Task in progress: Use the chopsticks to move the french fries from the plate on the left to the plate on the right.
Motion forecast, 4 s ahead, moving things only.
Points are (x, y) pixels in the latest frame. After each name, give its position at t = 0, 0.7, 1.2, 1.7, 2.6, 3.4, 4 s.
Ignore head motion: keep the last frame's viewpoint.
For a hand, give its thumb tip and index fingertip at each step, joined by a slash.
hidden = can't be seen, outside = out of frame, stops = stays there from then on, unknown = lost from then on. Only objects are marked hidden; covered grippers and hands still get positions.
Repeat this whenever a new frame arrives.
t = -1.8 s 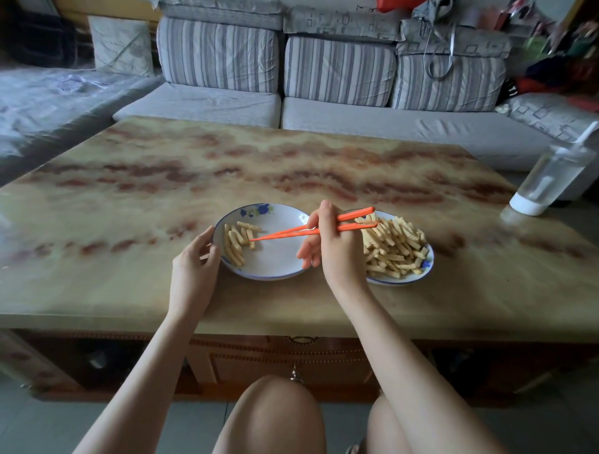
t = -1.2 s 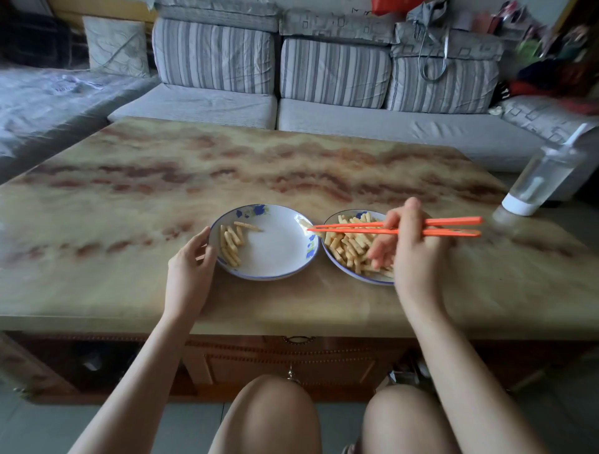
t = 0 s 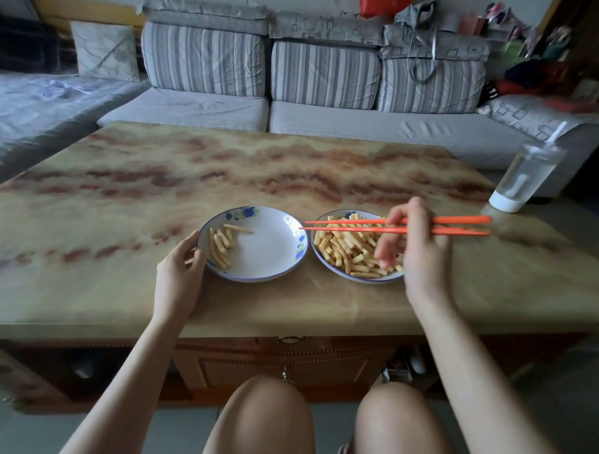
pair of orange chopsticks: (397, 226) (306, 223) (448, 247) (471, 272) (272, 238) (442, 246) (461, 251)
french fry: (238, 228) (244, 233) (350, 236) hidden hidden hidden hidden
french fry: hidden hidden hidden hidden (221, 244) (341, 239) hidden
right hand: (414, 201)/(390, 224) (325, 198)/(306, 223) (470, 223)/(440, 245) (489, 246)/(460, 271) (276, 211)/(265, 242) (463, 220)/(434, 246) (478, 223)/(446, 249)

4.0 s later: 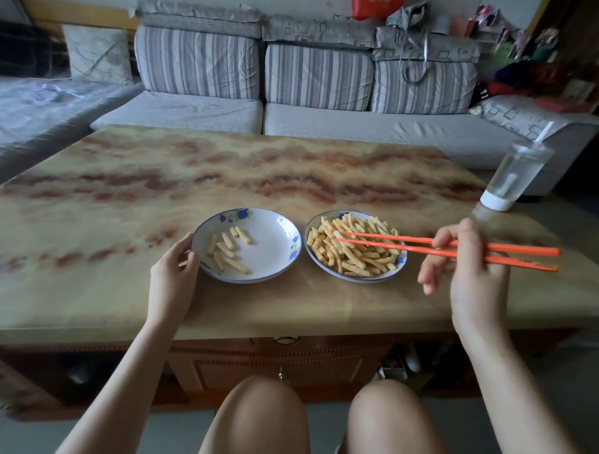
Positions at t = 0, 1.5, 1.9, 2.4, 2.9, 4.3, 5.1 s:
pair of orange chopsticks: (449, 249) (432, 254) (441, 246) (311, 258) (387, 253) (301, 246) (429, 241)
french fry: (243, 235) (333, 241) hidden hidden hidden hidden hidden
long french fry: (236, 265) (236, 265) (236, 265) (236, 265) (295, 249) hidden hidden
french fry: (226, 250) (226, 250) (226, 250) (226, 250) (226, 250) (225, 249) (334, 218)
right hand: (465, 221)/(434, 248) (458, 235)/(431, 253) (466, 226)/(436, 242) (326, 230)/(307, 256) (409, 228)/(384, 252) (317, 220)/(298, 244) (454, 221)/(425, 239)

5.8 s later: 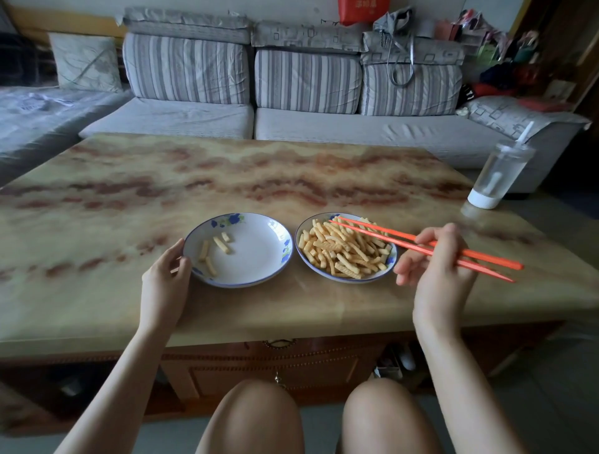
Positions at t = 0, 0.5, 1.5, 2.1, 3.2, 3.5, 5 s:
pair of orange chopsticks: (427, 246) (278, 258) (415, 250) (299, 236) (428, 235) (421, 234) (402, 227)
french fry: (211, 266) (209, 267) (325, 245) hidden hidden hidden hidden
french fry: (222, 244) (222, 244) (222, 244) (222, 244) (340, 222) (338, 224) hidden
short french fry: (226, 237) (226, 237) (226, 237) (226, 237) (226, 237) (226, 237) (327, 217)
right hand: (448, 227)/(420, 243) (288, 232)/(275, 261) (439, 227)/(410, 250) (312, 210)/(295, 237) (448, 212)/(420, 234) (440, 212)/(412, 232) (420, 205)/(395, 226)

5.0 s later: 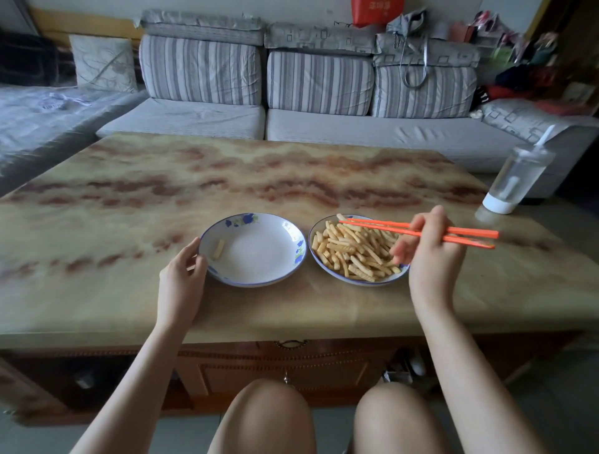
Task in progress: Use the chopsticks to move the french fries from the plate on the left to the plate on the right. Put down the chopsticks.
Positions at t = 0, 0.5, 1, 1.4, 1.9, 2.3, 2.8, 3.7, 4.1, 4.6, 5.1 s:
pair of orange chopsticks: (419, 230) (433, 236) (274, 240) (275, 246) (401, 232) (417, 244) (433, 249) (448, 266) (452, 261) (437, 258) (428, 260)
french fry: (218, 249) (218, 249) (218, 249) (228, 251) (319, 220) (336, 233) hidden hidden hidden hidden hidden
left hand: (200, 257)/(203, 236) (201, 257)/(202, 236) (200, 258)/(203, 238) (200, 257)/(203, 237) (200, 256)/(202, 236) (200, 256)/(201, 236) (200, 251)/(194, 233) (435, 240)/(448, 245) (456, 247)/(460, 253) (447, 287)/(446, 269) (439, 288)/(436, 266)
right hand: (439, 208)/(413, 229) (454, 214)/(427, 232) (284, 216)/(273, 243) (283, 223)/(268, 252) (419, 212)/(394, 232) (437, 224)/(410, 243) (457, 231)/(428, 247) (461, 281)/(458, 263) (470, 300)/(462, 305) (439, 273)/(442, 292) (441, 284)/(453, 285)

